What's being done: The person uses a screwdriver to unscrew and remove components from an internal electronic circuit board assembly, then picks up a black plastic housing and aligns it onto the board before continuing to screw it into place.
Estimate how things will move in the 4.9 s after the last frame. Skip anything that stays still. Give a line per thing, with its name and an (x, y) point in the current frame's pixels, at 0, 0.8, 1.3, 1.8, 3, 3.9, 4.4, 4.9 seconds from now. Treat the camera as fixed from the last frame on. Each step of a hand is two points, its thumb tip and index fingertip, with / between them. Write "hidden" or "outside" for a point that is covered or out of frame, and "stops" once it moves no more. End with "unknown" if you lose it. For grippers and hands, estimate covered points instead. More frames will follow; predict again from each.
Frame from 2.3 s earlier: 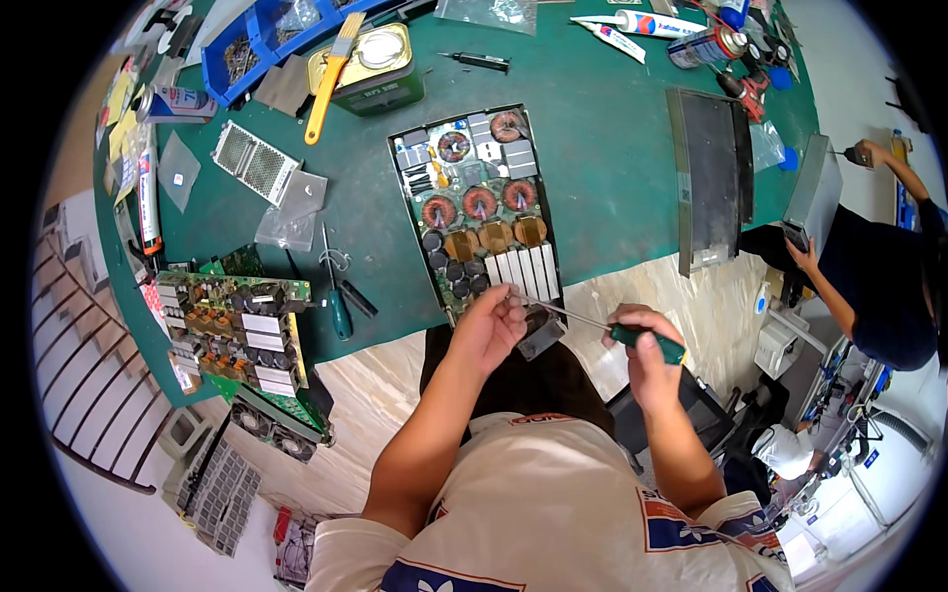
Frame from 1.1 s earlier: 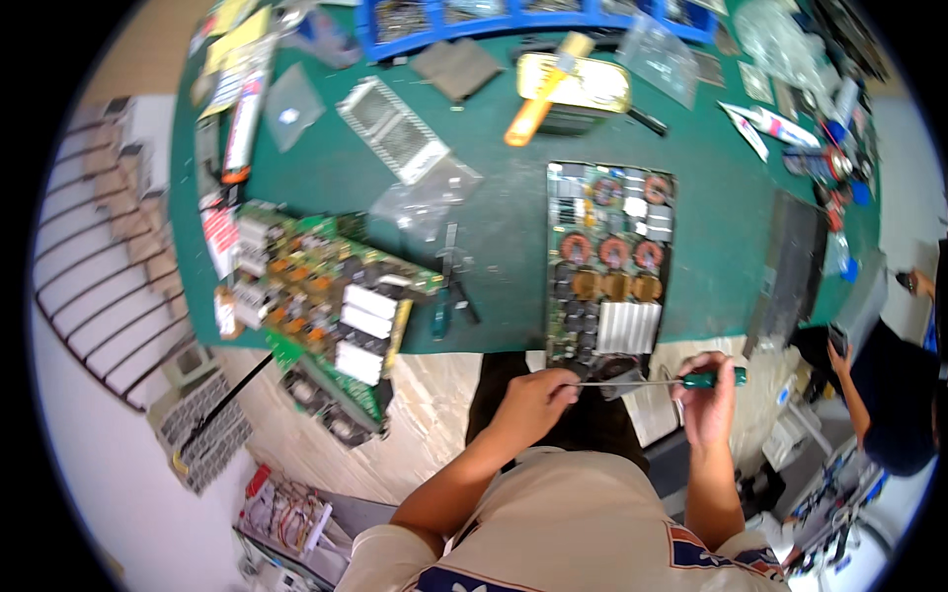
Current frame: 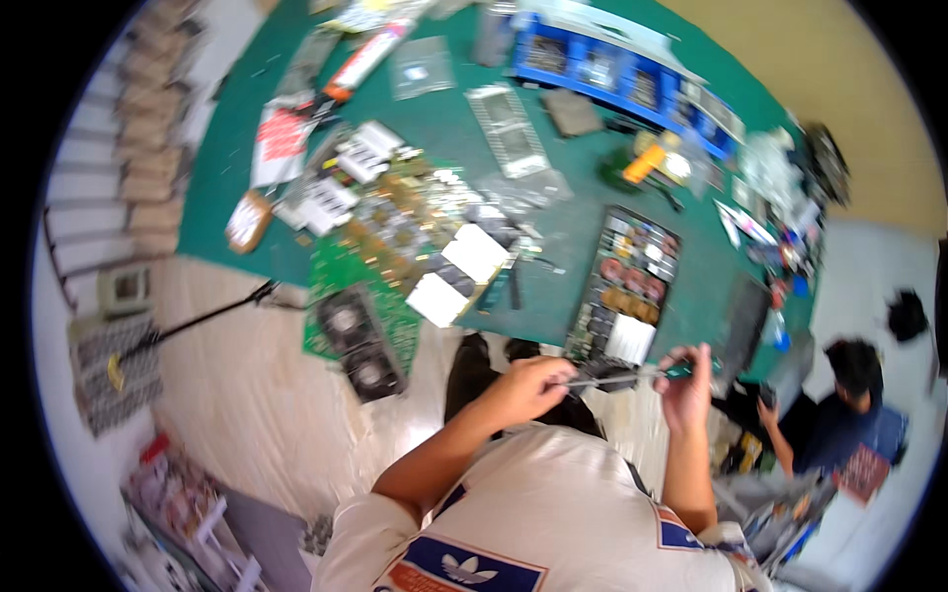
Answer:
green screwdriver with yellow end cap: (652, 374) (668, 413) (670, 395) (672, 359) (676, 307) (673, 288) stops
left hand: (565, 390)/(571, 373) (574, 395)/(578, 388) (581, 371)/(582, 364) (582, 355)/(582, 349) (542, 284)/(543, 268) (565, 341)/(557, 334) (520, 419)/(507, 409) (413, 430)/(406, 431)
right hand: (709, 347)/(686, 353) (699, 409)/(674, 409) (691, 403)/(671, 396) (692, 366)/(672, 363) (661, 310)/(674, 301) (584, 418)/(579, 420) (523, 467)/(517, 466) (554, 497)/(551, 498)

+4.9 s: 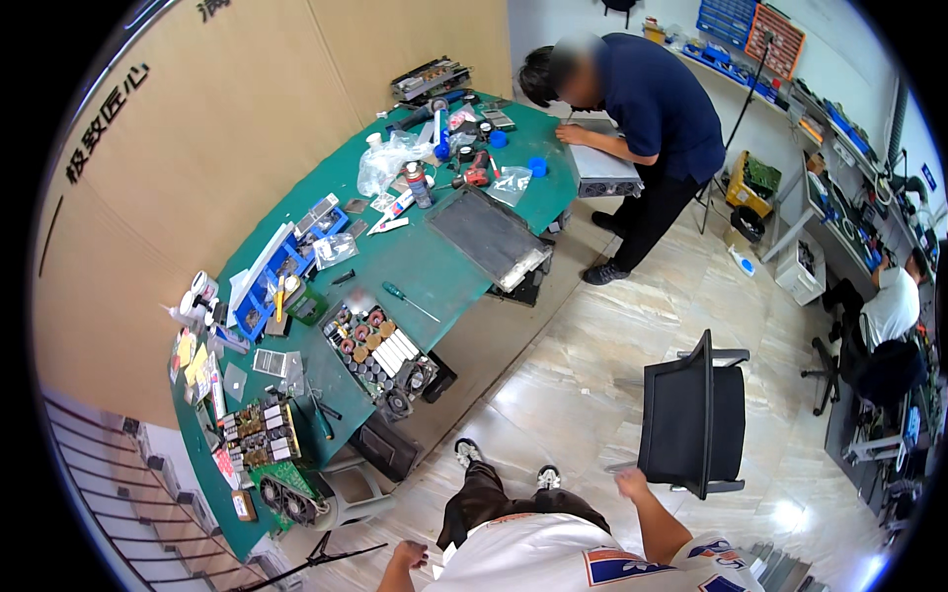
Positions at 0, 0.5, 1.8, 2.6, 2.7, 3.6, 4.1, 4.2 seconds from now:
black plastic housing cover with metal grille: hidden hidden (465, 134) (439, 124) (433, 152) (354, 343) (337, 325) (339, 325)
left hand: (428, 546)/(428, 551) (432, 480)/(436, 489) unknown
right hand: (613, 477)/(614, 481) (571, 412)/(576, 415) (467, 139)/(467, 140) (457, 113)/(449, 112) (451, 137)/(442, 138) (372, 321)/(368, 330) (435, 290)/(431, 280) (438, 291)/(432, 281)

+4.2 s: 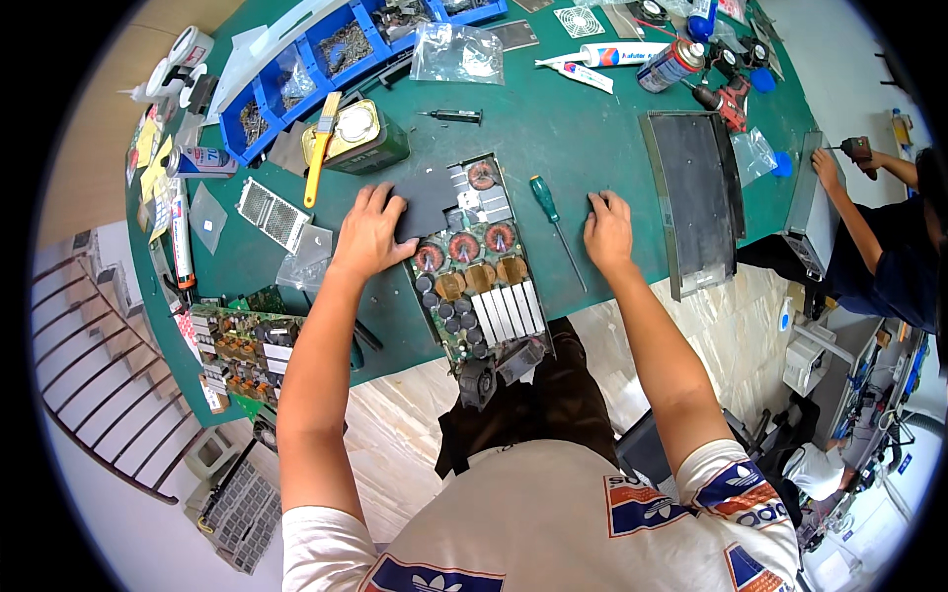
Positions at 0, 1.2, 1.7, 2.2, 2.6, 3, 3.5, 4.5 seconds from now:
black plastic housing cover with metal grille: (419, 201) (428, 207) (429, 207) (425, 208) (383, 216) (342, 225) (331, 221) (348, 220)
left hand: (407, 240)/(398, 204) (411, 247)/(409, 201) (413, 244)/(411, 185) (406, 242)/(413, 189) (407, 252)/(395, 205) (334, 256)/(314, 229) (323, 232)/(314, 229) (333, 226)/(341, 215)
right hand: (594, 215)/(594, 194) (594, 219)/(589, 196) (608, 177)/(606, 174) (650, 554)/(671, 513) outside outside outside (582, 210)/(590, 196)

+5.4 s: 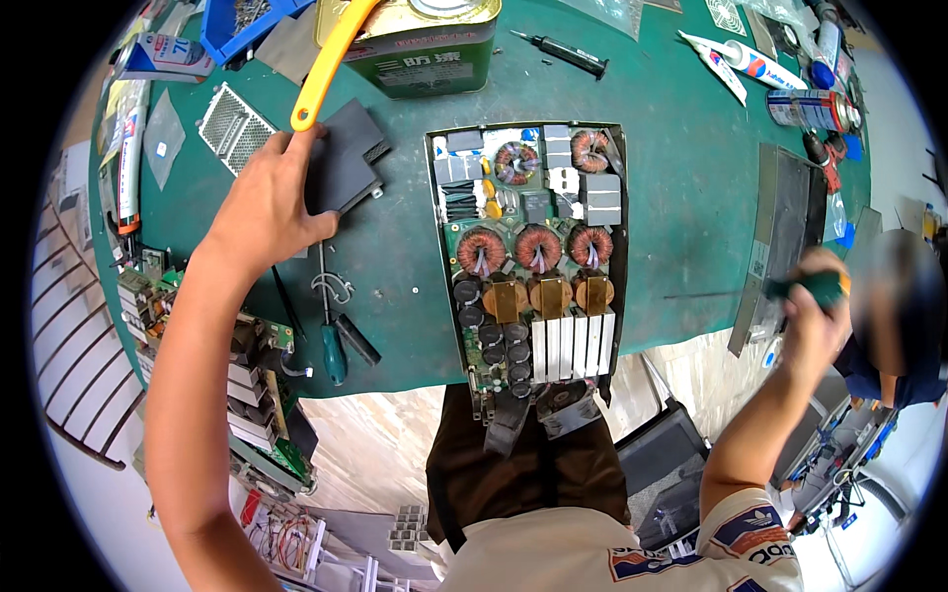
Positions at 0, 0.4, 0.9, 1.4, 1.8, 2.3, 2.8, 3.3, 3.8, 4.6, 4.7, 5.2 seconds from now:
green screwdriver with yellow end cap: (763, 292) (621, 286) (560, 259) (572, 259) (555, 266) (518, 265) (483, 264) (453, 264) (450, 269) (455, 289) (456, 287) (473, 267)
left hand: (319, 218)/(315, 126) (391, 213)/(406, 156) (509, 220)/(544, 200) (473, 203)/(503, 175) (495, 211)/(524, 172) (567, 344)/(609, 324) (478, 330)/(538, 292) (450, 309)/(466, 252) (455, 352)/(517, 304) (480, 334)/(518, 280) (491, 345)/(543, 294) (516, 367)/(541, 316)
right hand: (798, 286)/(808, 260) (653, 364)/(702, 284) (577, 284)/(613, 239) (582, 281)/(621, 240) (549, 300)/(588, 258) (530, 256)/(548, 224) (458, 277)/(487, 258) (423, 288)/(433, 240) (409, 263)/(459, 234) (433, 264)/(478, 236) (437, 261)/(482, 234) (431, 271)/(480, 241)

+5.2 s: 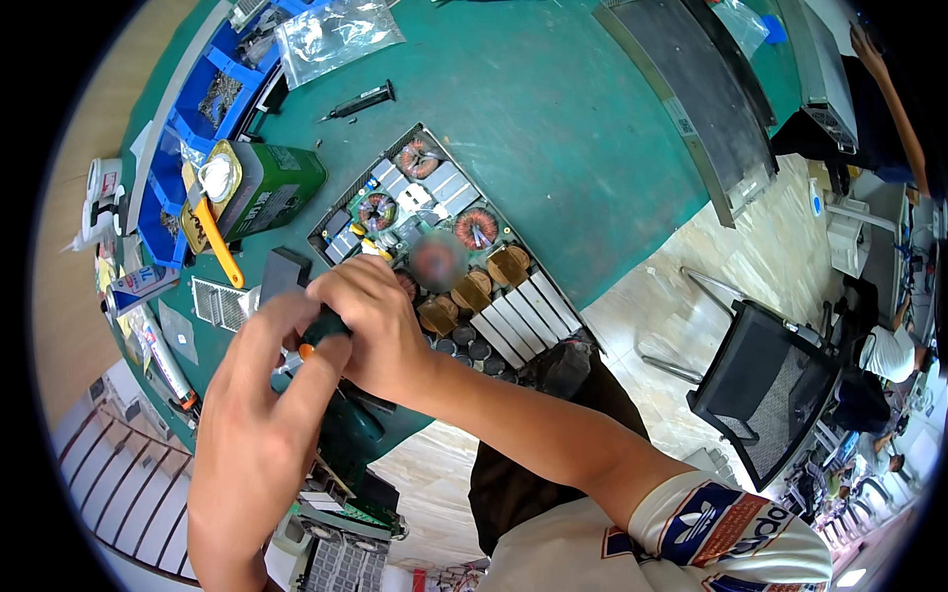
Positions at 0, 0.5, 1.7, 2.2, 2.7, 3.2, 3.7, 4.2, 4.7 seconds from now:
green screwdriver with yellow end cap: (327, 324) (331, 326) (393, 235) (420, 214) (453, 205) (441, 205) (455, 192) (604, 170) (519, 186)
left hand: (334, 379)/(321, 342) (318, 382)/(327, 335) (323, 334)/(322, 350) (387, 314)/(380, 308) (406, 274)/(400, 261) (421, 273)/(410, 270) (410, 268)/(407, 262) (415, 254)/(417, 259) (418, 263)/(414, 263)
right hand: (317, 339)/(317, 307) (323, 335)/(318, 306) (400, 240)/(386, 193) (423, 203)/(431, 162) (467, 194)/(478, 161) (436, 196)/(458, 182) (465, 175)/(479, 158) (650, 150)/(647, 139) (555, 166)/(557, 145)

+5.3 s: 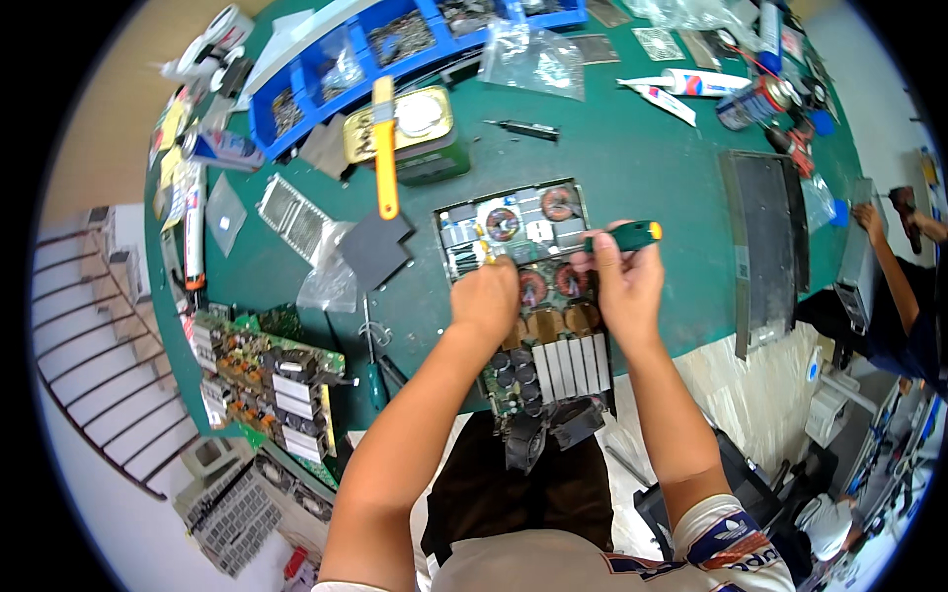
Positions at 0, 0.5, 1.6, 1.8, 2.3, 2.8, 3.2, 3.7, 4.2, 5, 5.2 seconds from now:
green screwdriver with yellow end cap: (584, 244) (615, 248) (496, 309) (489, 310) (534, 306) (661, 266) (607, 253) (667, 272) (648, 249) stops
green flat-head screwdriver: (372, 360) (372, 360) (378, 414) (389, 403) (379, 372) (416, 372) (425, 340) (425, 331) stops
left hand: (500, 282)/(496, 276) (502, 281)/(500, 273) (389, 446)/(378, 438) (395, 432)/(384, 426) (386, 401)/(378, 400) (412, 406)/(404, 398) (434, 376)/(412, 357) (491, 271)/(487, 270) (494, 258)/(486, 253) (487, 266)/(480, 264) (483, 264)/(478, 262)
right hand: (600, 237)/(606, 230) (651, 232)/(650, 227) (537, 298)/(525, 285) (525, 303)/(516, 288) (574, 301)/(564, 284) (705, 264)/(690, 251) (643, 245)/(643, 230) (652, 247)/(665, 251) (630, 260)/(646, 240) (627, 276)/(651, 247) (628, 275)/(651, 245)

